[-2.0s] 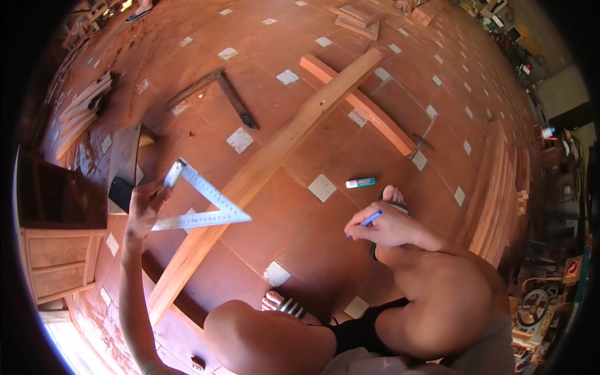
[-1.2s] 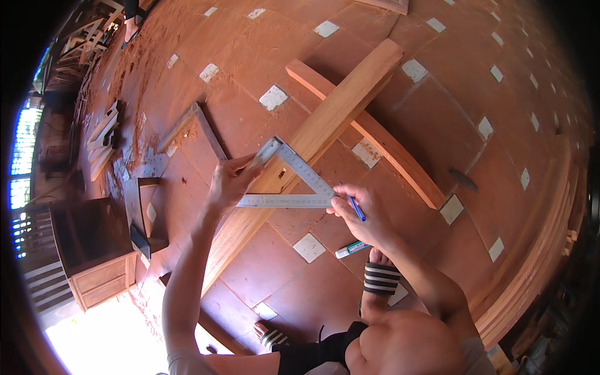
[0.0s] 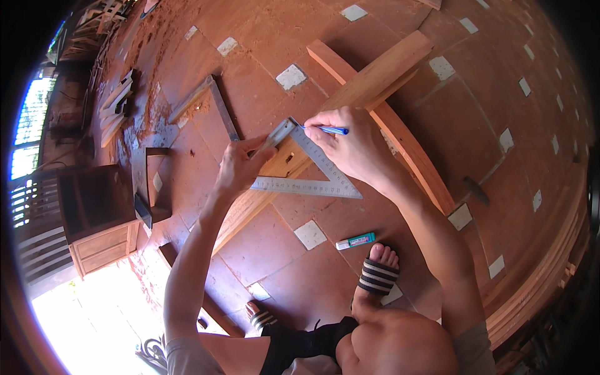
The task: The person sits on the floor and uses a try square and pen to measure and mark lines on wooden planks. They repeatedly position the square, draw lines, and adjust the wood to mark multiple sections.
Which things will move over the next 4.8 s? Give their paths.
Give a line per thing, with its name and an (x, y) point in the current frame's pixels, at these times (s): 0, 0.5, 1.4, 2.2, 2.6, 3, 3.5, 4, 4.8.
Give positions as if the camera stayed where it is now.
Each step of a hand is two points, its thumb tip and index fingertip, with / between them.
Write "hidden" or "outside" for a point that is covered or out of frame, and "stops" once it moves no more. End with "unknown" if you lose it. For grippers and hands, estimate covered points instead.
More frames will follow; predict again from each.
metal triangular try square: (300, 167) (304, 161) (308, 156) (307, 155) (282, 173) (290, 243) (330, 229) stops
blue ballpoint pen: (326, 129) (380, 134) (342, 100) (367, 131) (421, 161) (334, 218) (363, 207) (358, 213) (358, 205)
left hand: (273, 150)/(271, 136) (278, 144)/(273, 132) (282, 141)/(275, 127) (281, 140)/(276, 126) (252, 158)/(250, 142) (276, 228)/(274, 210) (293, 223)/(286, 198) (261, 212)/(232, 182) (253, 210)/(233, 182)
right hand: (309, 128)/(312, 127) (355, 134)/(358, 137) (320, 105)/(322, 106) (343, 135)/(345, 137) (391, 144)/(384, 143) (307, 213)/(313, 202) (344, 202)/(348, 204) (347, 207)/(351, 201) (349, 206)/(350, 197)

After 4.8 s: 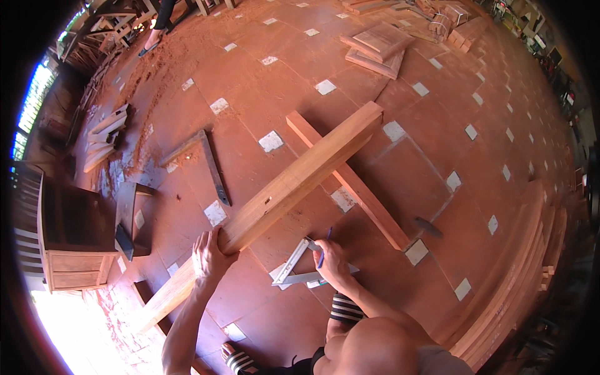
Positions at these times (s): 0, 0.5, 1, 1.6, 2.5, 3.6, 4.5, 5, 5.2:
metal triangular try square: (302, 267) (306, 264) (306, 264) (306, 264) (306, 264) (259, 214) (265, 216) stops
blue ballpoint pen: (324, 249) (307, 225) (241, 200) (322, 157) (264, 191) (315, 233) (323, 226) (292, 175) (289, 180)
long wooden plank with mortise hole: (258, 212) (51, 211) (87, 241) (177, 277) (205, 261) (229, 233) stops
left hand: (234, 252)/(219, 224) (42, 179)/(27, 159) unknown
right hand: (317, 251)/(318, 243) (291, 232)/(294, 217) (232, 244)/(226, 185) (320, 200)/(310, 155) (269, 220)/(255, 192) (298, 231)/(298, 223) (308, 216)/(307, 211) (277, 177)/(277, 175) (276, 181)/(276, 179)

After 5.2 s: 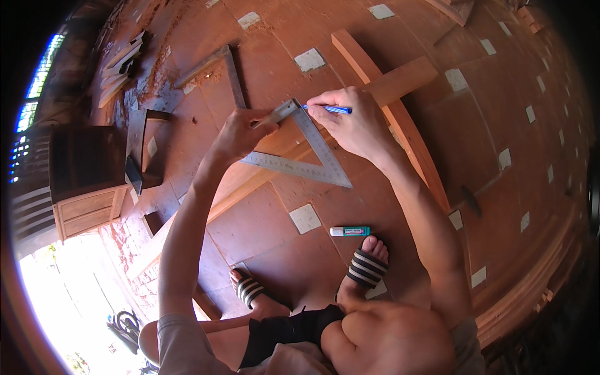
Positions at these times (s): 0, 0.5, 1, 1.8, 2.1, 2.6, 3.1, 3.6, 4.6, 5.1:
metal triangular try square: (295, 148) (294, 146) (293, 147) (285, 151) (292, 150) (293, 148) (293, 148) (295, 148) (295, 146) (276, 157)
blue ballpoint pen: (330, 109) (337, 93) (365, 137) (313, 201) (318, 200) (322, 199) (321, 198) (362, 190) (349, 143) (339, 199)
left hand: (274, 127)/(273, 114) (273, 126)/(273, 113) (271, 126)/(273, 111) (279, 123)/(278, 109) (284, 119)/(284, 105) (288, 117)/(290, 103) (288, 117)/(289, 102) (289, 118)/(289, 103) (289, 116)/(289, 102) (262, 142)/(260, 132)
right hand: (313, 108)/(313, 105) (315, 100)/(318, 96) (337, 133)/(339, 145) (292, 183)/(293, 188) (298, 183)/(299, 189) (303, 182)/(303, 188) (305, 185)/(306, 184) (346, 168)/(343, 161) (329, 131)/(331, 132) (323, 184)/(325, 172)

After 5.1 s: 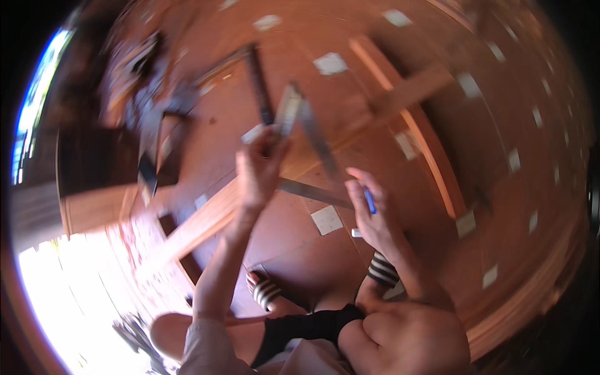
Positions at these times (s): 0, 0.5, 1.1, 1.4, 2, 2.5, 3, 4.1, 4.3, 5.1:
metal triangular try square: (302, 157) (380, 139) (432, 128) (439, 125) (458, 88) (171, 135) (186, 255) (186, 242) (186, 242) (186, 248)
blue ballpoint pen: (367, 198) (427, 162) (469, 165) (475, 166) (493, 127) (204, 144) (165, 225) (178, 215) (178, 214) (155, 236)
long wooden plank with mortise hole: (234, 197) (234, 197) (287, 162) (300, 156) (254, 182) (212, 211) stops
left hand: (291, 141)/(288, 132) (222, 226)/(190, 186) (201, 240)/(193, 208) (211, 229)/(207, 203) (349, 141)/(341, 110) (174, 193)/(214, 177) (182, 265)/(197, 268) (179, 248)/(187, 253) stops
right hand: (353, 183)/(352, 172) (399, 143)/(395, 150) (448, 139)/(444, 143) (458, 138)/(453, 142) (474, 97)/(468, 101) (187, 142)/(194, 135) (172, 234)/(161, 218) (178, 225)/(177, 212) (179, 224)/(177, 212) (163, 250)/(166, 243)

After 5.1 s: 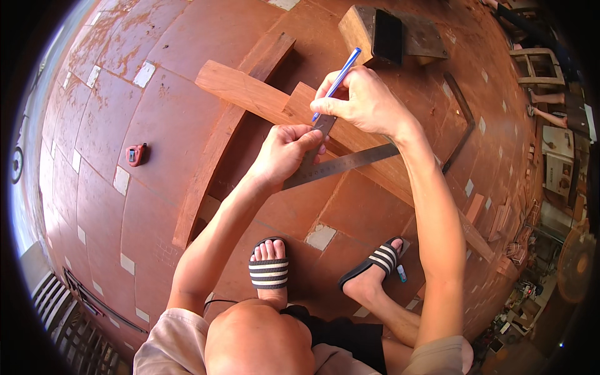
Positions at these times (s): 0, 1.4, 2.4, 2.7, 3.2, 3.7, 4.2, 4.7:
metal triangular try square: (337, 150) (358, 121) (339, 143) (338, 139) (338, 139) (336, 139) (339, 146) (340, 147)
blue ballpoint pen: (337, 82) (420, 109) (379, 121) (378, 118) (378, 118) (378, 117) (332, 84) (310, 87)
left hand: (321, 133)/(327, 144) (371, 183)/(373, 153) (329, 139)/(334, 156) (328, 135)/(332, 151) (327, 135)/(333, 152) (327, 135)/(331, 152) (328, 137)/(332, 151) (331, 138)/(334, 146)
right hand: (317, 105)/(323, 103) (386, 113)/(380, 93) (356, 123)/(357, 105) (355, 119)/(356, 101) (355, 119)/(356, 102) (354, 119)/(355, 102) (313, 108)/(319, 104) (308, 110)/(320, 107)

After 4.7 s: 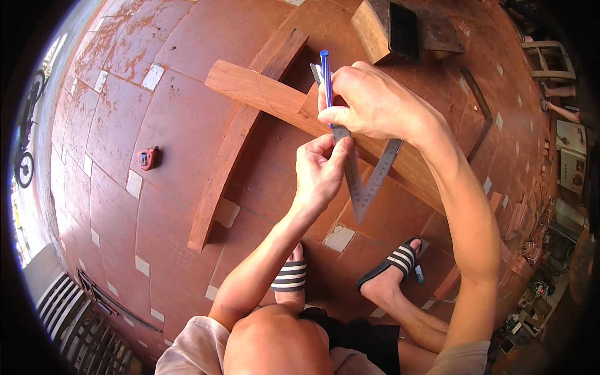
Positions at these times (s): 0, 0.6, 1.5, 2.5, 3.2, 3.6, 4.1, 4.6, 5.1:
metal triangular try square: (360, 148) (360, 148) (361, 147) (361, 149) (360, 143) (360, 139) (360, 139) (358, 157) (431, 185)
blue ballpoint pen: (327, 86) (316, 88) (321, 86) (314, 87) (295, 56) (291, 42) (309, 53) (328, 106) (494, 163)
left hand: (350, 139)/(353, 147) (351, 140)/(353, 148) (352, 140)/(353, 151) (353, 140)/(352, 152) (352, 140)/(352, 150) (352, 140)/(353, 150) (350, 137)/(353, 151) (349, 135)/(351, 150) (423, 158)/(416, 177)
right hand: (326, 111)/(338, 107) (321, 108)/(331, 102) (326, 108)/(335, 103) (322, 112)/(334, 101) (307, 85)/(321, 72) (300, 66)/(313, 56) (308, 69)/(321, 64) (328, 118)/(340, 115) (486, 169)/(478, 145)

